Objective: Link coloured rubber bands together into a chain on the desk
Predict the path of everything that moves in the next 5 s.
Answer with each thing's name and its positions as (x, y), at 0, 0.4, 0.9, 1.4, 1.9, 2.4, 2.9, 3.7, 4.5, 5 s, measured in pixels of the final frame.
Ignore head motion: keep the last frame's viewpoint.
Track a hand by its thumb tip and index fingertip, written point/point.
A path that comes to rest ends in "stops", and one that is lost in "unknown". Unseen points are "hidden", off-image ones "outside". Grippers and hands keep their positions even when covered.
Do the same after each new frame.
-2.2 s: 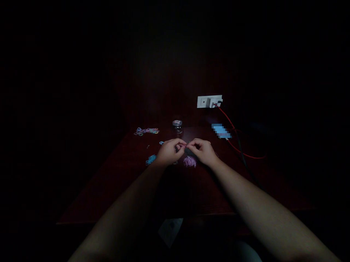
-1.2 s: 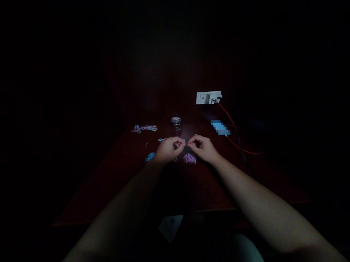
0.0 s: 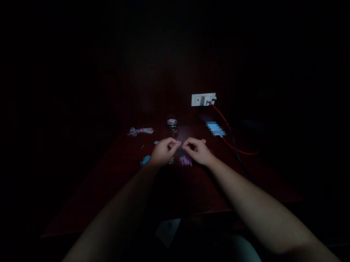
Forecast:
small linked rubber band piece: (182, 146) (185, 143) (188, 143) (187, 142) (183, 147) (192, 142) (192, 142) (190, 142) (183, 144) (181, 144)
small dark rubber band: (142, 147) (142, 147) (142, 147) (142, 147) (142, 147) (142, 147) (142, 147) (144, 147) (181, 144) (178, 144)
left hand: (178, 145)/(179, 145) (181, 150)/(181, 151) (183, 156)/(184, 156) (183, 157)/(184, 157) (182, 148)/(180, 149) (183, 155)/(184, 155) (171, 143)/(173, 142) (141, 147)/(141, 148) (179, 143)/(180, 144) (176, 141)/(178, 142)
right hand: (184, 148)/(184, 149) (186, 142)/(187, 146) (190, 138)/(189, 143) (189, 140)/(187, 143) (183, 147)/(186, 152) (192, 144)/(195, 149) (194, 143)/(196, 148) (190, 143)/(192, 148) (183, 146)/(183, 145) (184, 145)/(183, 145)

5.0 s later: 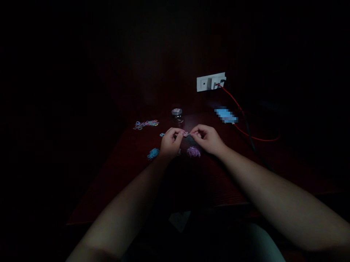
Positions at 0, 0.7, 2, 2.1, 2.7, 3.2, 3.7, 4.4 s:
left hand: (182, 132)/(184, 133) (187, 136)/(187, 136) stops

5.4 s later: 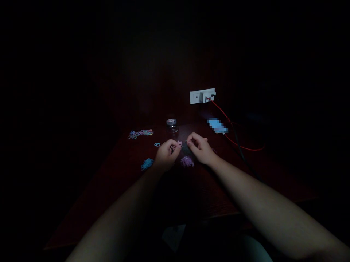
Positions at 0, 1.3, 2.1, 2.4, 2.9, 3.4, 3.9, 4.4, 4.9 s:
small dark rubber band: (180, 146) (182, 148) (174, 151) (169, 156) (152, 142) hidden hidden hidden hidden
left hand: (180, 147)/(179, 149) (181, 148)/(180, 149) (173, 151)/(172, 152) (168, 158)/(169, 159) (150, 144)/(151, 142) (145, 139)/(144, 136) (148, 133)/(149, 133) (146, 133)/(148, 133) (146, 140)/(148, 140)

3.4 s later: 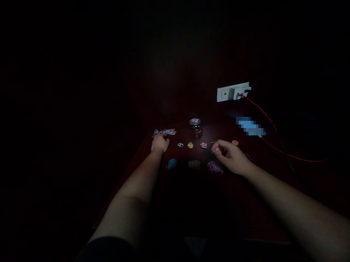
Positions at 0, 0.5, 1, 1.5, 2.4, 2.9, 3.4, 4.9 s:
pale blue rubber band: hidden hidden hidden hidden hidden hidden (172, 133) (208, 148)
left hand: (168, 139)/(167, 136) (170, 133)/(172, 132) (169, 133)/(170, 132) (169, 140)/(171, 140) (171, 143)/(171, 144) (174, 135)/(174, 136) (173, 136)/(173, 136) (212, 150)/(206, 147)

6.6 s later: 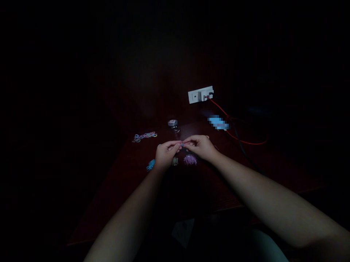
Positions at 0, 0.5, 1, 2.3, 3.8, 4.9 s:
left hand: (182, 145)/(182, 142) (182, 145)/(182, 142) (184, 146)/(184, 145) (184, 147)/(181, 146) (181, 144)/(182, 145) (181, 144)/(181, 151)

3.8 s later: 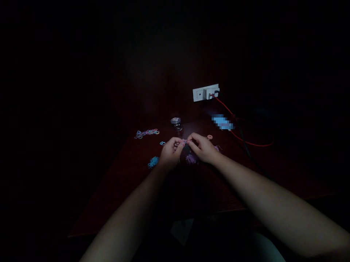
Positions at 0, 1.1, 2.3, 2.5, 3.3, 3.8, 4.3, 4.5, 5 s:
small linked rubber band piece: (186, 141) (184, 144) (189, 144) (188, 144) (187, 147) stops
pale blue rubber band: (184, 143) (183, 144) (148, 154) (150, 159) (151, 157) (150, 157) hidden hidden hidden
left hand: (184, 143)/(184, 144) (184, 142)/(183, 149) (146, 157)/(146, 158) (149, 160)/(149, 160) (152, 160)/(149, 159) (150, 156)/(148, 160) (142, 149)/(143, 148) (140, 146)/(141, 145) (138, 138)/(138, 138)
right hand: (188, 142)/(188, 145) (186, 145)/(185, 147) (188, 147)/(189, 147) (188, 146)/(190, 147) (187, 148)/(190, 150) (187, 149)/(190, 150) stops

